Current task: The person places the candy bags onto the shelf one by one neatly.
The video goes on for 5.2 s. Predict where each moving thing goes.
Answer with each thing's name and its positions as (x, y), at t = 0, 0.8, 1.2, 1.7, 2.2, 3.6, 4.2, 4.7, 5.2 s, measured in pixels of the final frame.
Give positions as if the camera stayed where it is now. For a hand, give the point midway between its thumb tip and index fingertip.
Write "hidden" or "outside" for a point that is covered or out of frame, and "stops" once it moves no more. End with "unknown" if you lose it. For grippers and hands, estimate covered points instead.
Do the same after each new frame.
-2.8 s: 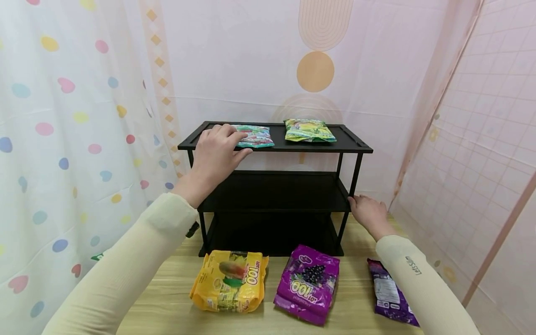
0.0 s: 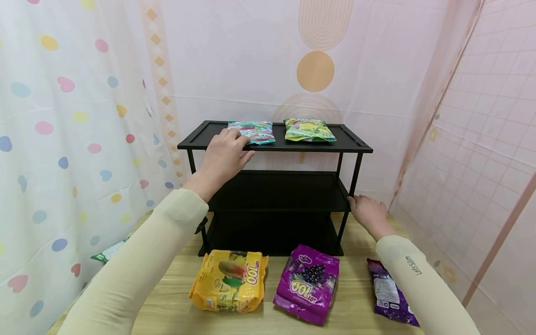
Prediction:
left hand: (240, 148) (241, 152) (242, 152) (243, 153) (242, 152) (222, 143) (201, 141) (174, 141) (145, 145)

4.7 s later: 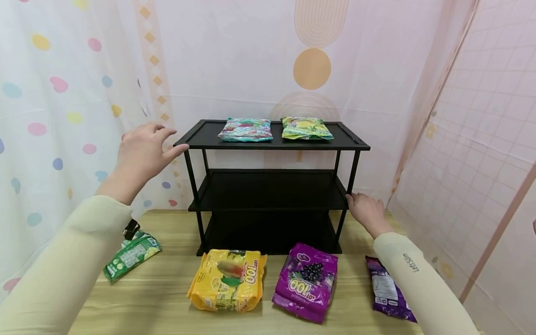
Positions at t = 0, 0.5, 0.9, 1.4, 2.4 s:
left hand: (171, 140) (142, 145) (128, 160) (113, 182) (113, 214)

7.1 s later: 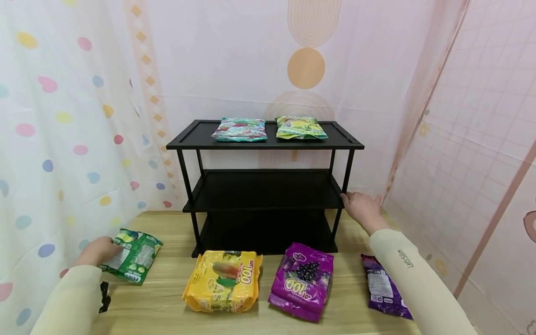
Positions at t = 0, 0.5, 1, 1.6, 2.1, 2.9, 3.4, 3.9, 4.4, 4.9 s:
green Fox's candy bag: (131, 255) hidden hidden (130, 240) (136, 239) (153, 242) (163, 245) (167, 248) (164, 258) (160, 258)

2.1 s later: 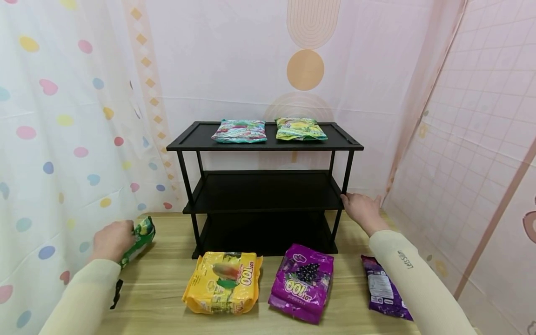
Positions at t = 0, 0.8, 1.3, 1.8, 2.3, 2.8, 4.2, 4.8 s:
green Fox's candy bag: (136, 240) (153, 243) (163, 246) (167, 249) (164, 259) (160, 260) (165, 256) (161, 259)
left hand: (122, 236) (143, 242) (152, 249) (157, 252) (162, 244) (153, 239) (156, 259) unknown

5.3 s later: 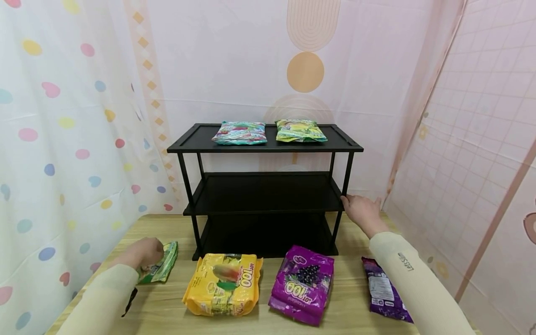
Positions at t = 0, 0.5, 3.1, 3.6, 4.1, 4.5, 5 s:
left hand: (151, 254) (158, 255) (133, 254) unknown

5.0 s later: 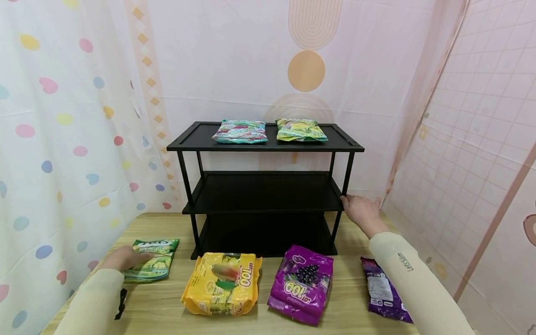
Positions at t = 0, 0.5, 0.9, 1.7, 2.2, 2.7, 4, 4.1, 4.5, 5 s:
green Fox's candy bag: (150, 260) (151, 258) (151, 257) (154, 252) (155, 244) (156, 232) (140, 200) (139, 200) (149, 196) (169, 194)

